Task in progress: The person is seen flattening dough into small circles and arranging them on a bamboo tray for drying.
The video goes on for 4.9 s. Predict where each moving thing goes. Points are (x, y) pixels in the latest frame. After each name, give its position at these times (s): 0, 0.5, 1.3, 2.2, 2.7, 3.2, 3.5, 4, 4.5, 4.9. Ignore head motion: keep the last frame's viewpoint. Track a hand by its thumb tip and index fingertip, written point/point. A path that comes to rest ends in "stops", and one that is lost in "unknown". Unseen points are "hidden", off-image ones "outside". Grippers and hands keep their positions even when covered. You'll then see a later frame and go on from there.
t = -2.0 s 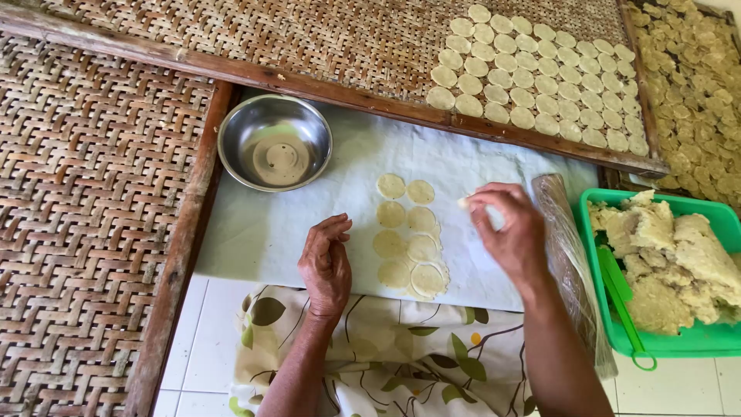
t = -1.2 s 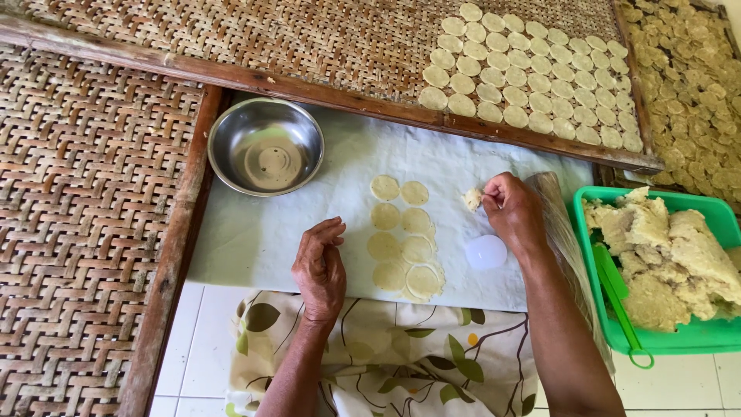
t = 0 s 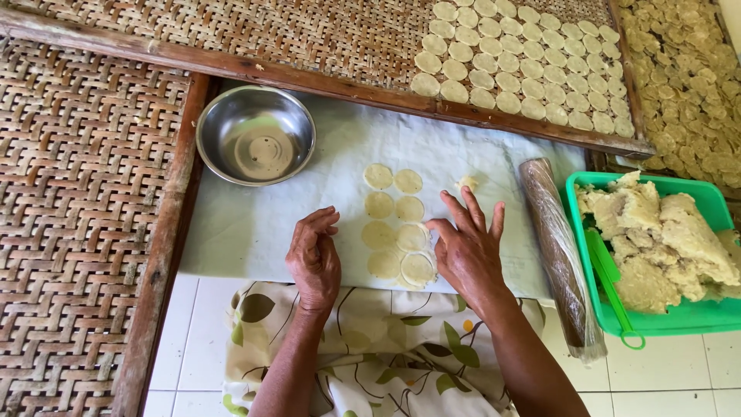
right hand: (445, 244)/(432, 230) (444, 264)/(453, 266) (436, 268)/(439, 265) (490, 216)/(491, 209) (475, 187)/(481, 178) (497, 192)/(482, 182) (498, 198)/(486, 185) (484, 227)/(457, 208) (421, 266)/(394, 254) (424, 263)/(402, 254)

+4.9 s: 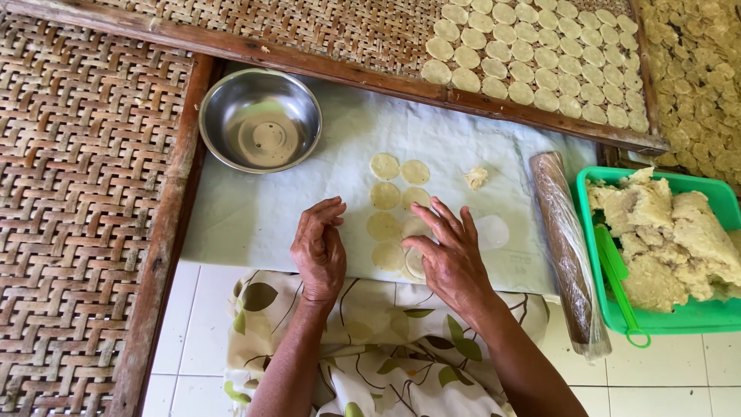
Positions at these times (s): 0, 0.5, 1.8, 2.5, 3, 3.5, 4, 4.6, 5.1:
thin dough trimming: hidden hidden (406, 248) (402, 241) (419, 262) (403, 276) (400, 278) (436, 288) (437, 274)
right hand: (429, 254)/(407, 244) (424, 251)/(402, 242) (432, 257)/(410, 247) (405, 253)/(413, 247) (424, 270)/(422, 259) (405, 289)/(403, 278) (399, 283)/(400, 278) (448, 299)/(451, 291) (444, 281)/(443, 270)

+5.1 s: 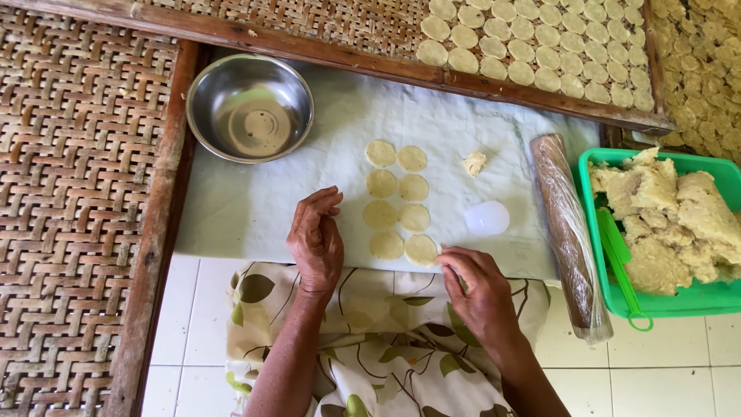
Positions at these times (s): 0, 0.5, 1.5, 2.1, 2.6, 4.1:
thin dough trimming: (437, 261) (446, 278) (464, 272) (479, 162) hidden hidden
right hand: (444, 268)/(442, 257) (455, 287)/(459, 273) (476, 274)/(470, 265) (482, 161)/(485, 155) (503, 194)/(488, 183) (526, 172)/(503, 158)

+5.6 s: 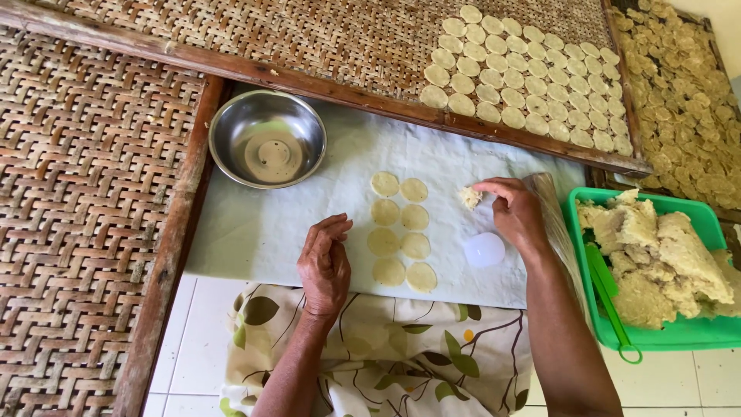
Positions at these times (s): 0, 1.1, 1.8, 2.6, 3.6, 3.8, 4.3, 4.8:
left hand: (331, 246)/(346, 224) (331, 243)/(345, 222) (336, 243)/(347, 223) (430, 292)/(403, 225) (342, 279)/(349, 230) (359, 283)/(362, 240) (369, 281)/(373, 247) (372, 283)/(375, 250)
right hand: (503, 202)/(477, 188) (473, 176)/(465, 165) (275, 188)/(312, 184) (439, 228)/(398, 196) (433, 300)/(433, 286) (424, 307)/(430, 288) (422, 308)/(425, 285) (444, 295)/(433, 282)

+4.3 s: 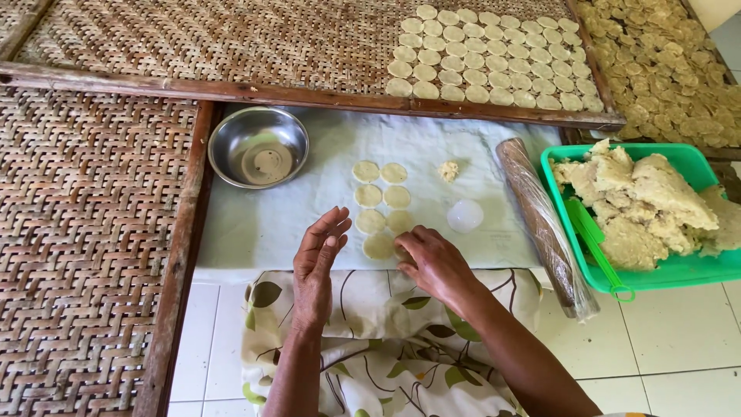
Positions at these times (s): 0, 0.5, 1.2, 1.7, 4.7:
flat round dough disc: (405, 248) (407, 248) (406, 241) (399, 237) (414, 12)
left hand: (335, 236)/(338, 211) (339, 238)/(341, 213) (348, 243)/(350, 218) (356, 239)/(378, 220) (385, 275)/(387, 263)
right hand: (400, 268)/(399, 246) (416, 252)/(405, 241) (416, 244)/(406, 229) (416, 236)/(406, 227) (439, 7)/outside

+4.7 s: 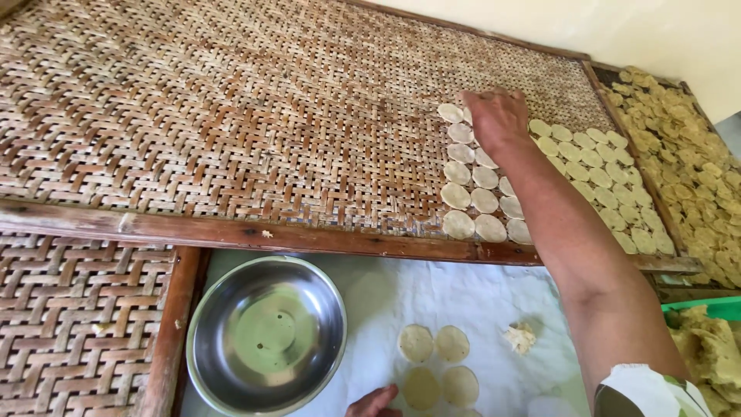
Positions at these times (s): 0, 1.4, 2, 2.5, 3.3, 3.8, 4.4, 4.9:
flat round dough disc: (452, 344) (456, 335) (451, 281) (404, 200) (421, 207) (422, 211) stops
left hand: (388, 411)/(390, 392) (363, 416)/(375, 390) outside/(402, 408) outside/(409, 404) outside/(412, 410) outside/(404, 408) outside outside
right hand: (483, 114)/(463, 97) (455, 347)/(446, 325) (464, 275)/(456, 258) (420, 197)/(418, 182) (447, 208)/(438, 196) (444, 213)/(445, 207) (396, 330)/(404, 317) (414, 323)/(404, 310)

